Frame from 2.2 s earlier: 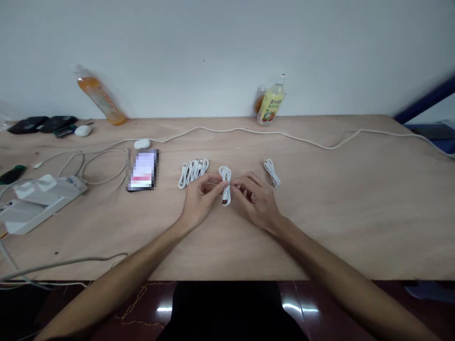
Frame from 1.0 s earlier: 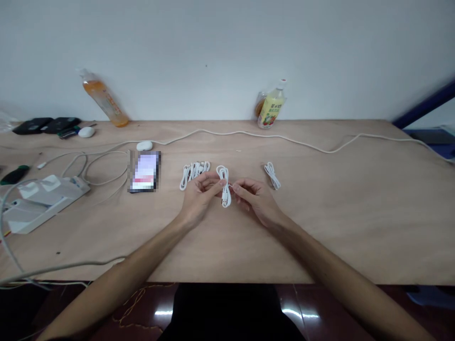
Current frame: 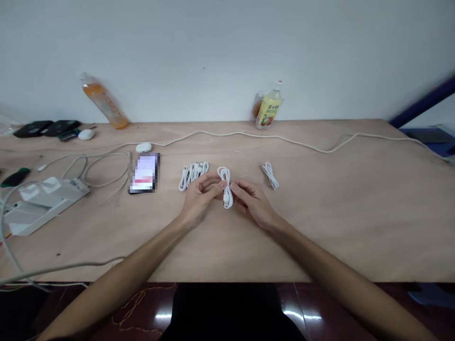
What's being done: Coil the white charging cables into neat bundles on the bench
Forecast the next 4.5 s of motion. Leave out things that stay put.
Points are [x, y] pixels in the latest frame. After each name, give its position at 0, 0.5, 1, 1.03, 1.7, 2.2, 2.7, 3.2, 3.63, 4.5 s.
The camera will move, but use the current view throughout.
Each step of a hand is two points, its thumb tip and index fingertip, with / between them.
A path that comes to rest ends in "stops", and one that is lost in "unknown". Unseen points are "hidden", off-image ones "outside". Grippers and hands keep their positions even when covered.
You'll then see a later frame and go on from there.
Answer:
coiled white charging cable: [226, 187] [227, 184] [227, 183] [227, 184] [221, 192] stops
left hand: [232, 183]/[225, 179] [233, 184]/[232, 182] [226, 180]/[227, 178] [225, 180]/[226, 178] [221, 184]/[220, 185] [220, 186]/[220, 186] [221, 186]/[220, 186] [221, 184]/[220, 185] [223, 185]/[220, 185] [227, 185]/[222, 186]
right hand: [228, 183]/[227, 196] [224, 186]/[224, 192] [232, 180]/[231, 188] [233, 180]/[232, 186] [226, 194]/[220, 194] [226, 195]/[218, 195] [226, 195]/[219, 195] [226, 194]/[220, 194] [228, 191]/[221, 193] [229, 190]/[223, 192]

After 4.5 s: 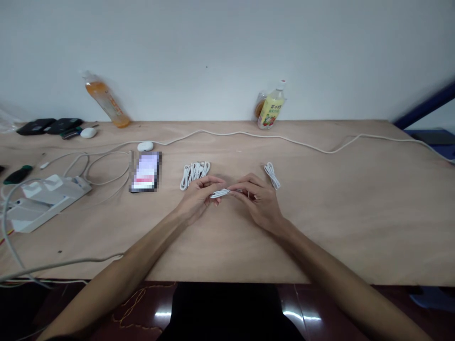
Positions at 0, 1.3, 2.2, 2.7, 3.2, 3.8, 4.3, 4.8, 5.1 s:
left hand: [229, 185]/[224, 186] [235, 189]/[231, 187] [238, 196]/[236, 191] [237, 194]/[236, 191] [236, 193]/[234, 192] [239, 197]/[236, 191] stops
right hand: [230, 191]/[225, 193] [228, 192]/[232, 195] [236, 182]/[242, 198] [234, 184]/[241, 199] [234, 183]/[240, 200] [235, 183]/[239, 199] [235, 182]/[237, 198] stops

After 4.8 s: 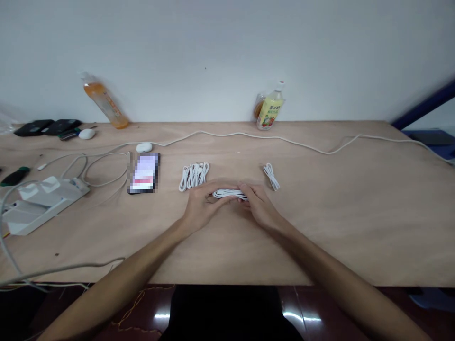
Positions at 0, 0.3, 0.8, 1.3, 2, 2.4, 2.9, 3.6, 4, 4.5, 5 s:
coiled white charging cable: [230, 194] [230, 195] [230, 195] [229, 194] [230, 194] [229, 193] [231, 185] [227, 184] [228, 191] [229, 195] [234, 187]
left hand: [239, 198]/[239, 190] [239, 197]/[237, 191] [238, 196]/[237, 191] [237, 197]/[236, 192] [238, 196]/[236, 191] [237, 196]/[234, 187] [228, 181]/[227, 177] [226, 182]/[224, 171] [227, 185]/[225, 170] [229, 183]/[228, 177] [239, 199]/[232, 190]
right hand: [234, 183]/[233, 199] [233, 183]/[234, 201] [233, 183]/[239, 202] [233, 184]/[239, 201] [234, 184]/[236, 201] [232, 183]/[226, 195] [233, 185]/[238, 192] [231, 184]/[236, 189] [225, 191]/[233, 188] [221, 195]/[225, 193] [233, 182]/[236, 180]

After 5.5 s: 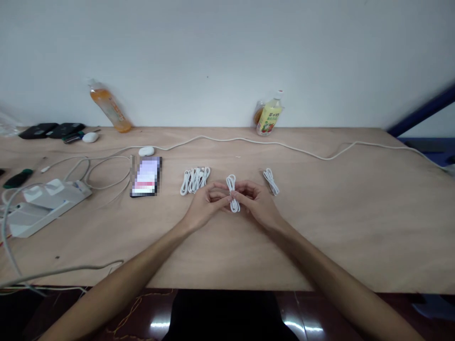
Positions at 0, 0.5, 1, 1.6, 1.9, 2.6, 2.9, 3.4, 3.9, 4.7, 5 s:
coiled white charging cable: [232, 193] [252, 180] [260, 179] [263, 178] [263, 178] [258, 179] [257, 182] [257, 177] stops
coiled white charging cable: [205, 177] [205, 177] [205, 177] [205, 177] [204, 179] [207, 179] [214, 183] [220, 184] [231, 191] [236, 193] [236, 193]
left hand: [238, 197]/[229, 191] [235, 196]/[231, 189] [233, 194]/[230, 190] [208, 183]/[212, 181] [204, 184]/[200, 173] [208, 185]/[206, 181] [214, 187]/[209, 184] [219, 186]/[216, 187] [234, 200]/[231, 182] [241, 203]/[241, 186] [241, 203]/[240, 186]
right hand: [229, 192]/[229, 191] [250, 183]/[249, 184] [261, 180]/[260, 179] [264, 178]/[263, 175] [262, 180]/[266, 170] [257, 183]/[260, 172] [252, 182]/[249, 174] [226, 202]/[222, 204] [233, 190]/[231, 199] [239, 178]/[240, 194] [238, 178]/[240, 193]

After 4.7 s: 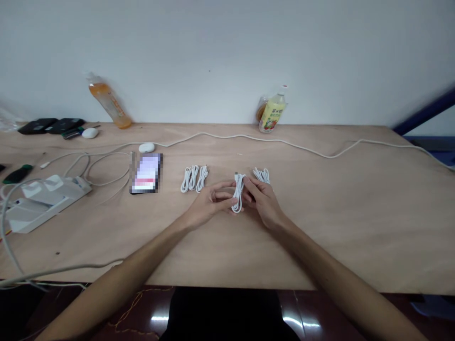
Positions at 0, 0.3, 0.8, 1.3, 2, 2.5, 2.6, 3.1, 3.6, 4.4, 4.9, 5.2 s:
coiled white charging cable: [238, 192] [238, 192] [237, 191] [231, 190] [229, 193] [232, 187] [233, 188] [233, 189] [231, 191] [229, 190] [230, 189] [226, 187]
left hand: [242, 202]/[242, 185] [242, 202]/[242, 185] [238, 198]/[239, 181] [234, 194]/[237, 189] [232, 195]/[235, 198] [237, 195]/[239, 191] [238, 196]/[239, 192] [235, 185]/[235, 196] [238, 188]/[235, 197] [236, 189]/[230, 195] [235, 190]/[230, 193] [232, 184]/[230, 190]
right hand: [241, 177]/[241, 193] [240, 177]/[241, 192] [238, 179]/[238, 190] [235, 187]/[235, 187] [232, 195]/[226, 197] [235, 189]/[233, 193] [236, 188]/[234, 191] [238, 188]/[232, 192] [235, 186]/[235, 189] [234, 187]/[234, 192] [233, 184]/[236, 194] [235, 186]/[232, 184]

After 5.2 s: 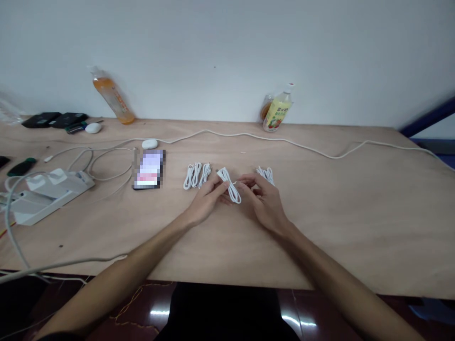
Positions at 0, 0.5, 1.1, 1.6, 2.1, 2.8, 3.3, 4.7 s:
coiled white charging cable: [230, 185] [230, 189] [230, 185] [229, 188] [232, 187] [231, 188] [230, 188] [225, 195]
left hand: [235, 183]/[233, 188] [234, 184]/[231, 189] [238, 184]/[229, 193] [237, 182]/[229, 193] [236, 187]/[227, 197] [235, 184]/[234, 191] [236, 182]/[231, 191] [234, 191]/[236, 189]
right hand: [239, 185]/[235, 182] [237, 188]/[234, 189] [237, 187]/[238, 194] [239, 188]/[233, 192] [236, 190]/[237, 195] [235, 187]/[236, 193] [238, 189]/[235, 197] [232, 192]/[236, 202]

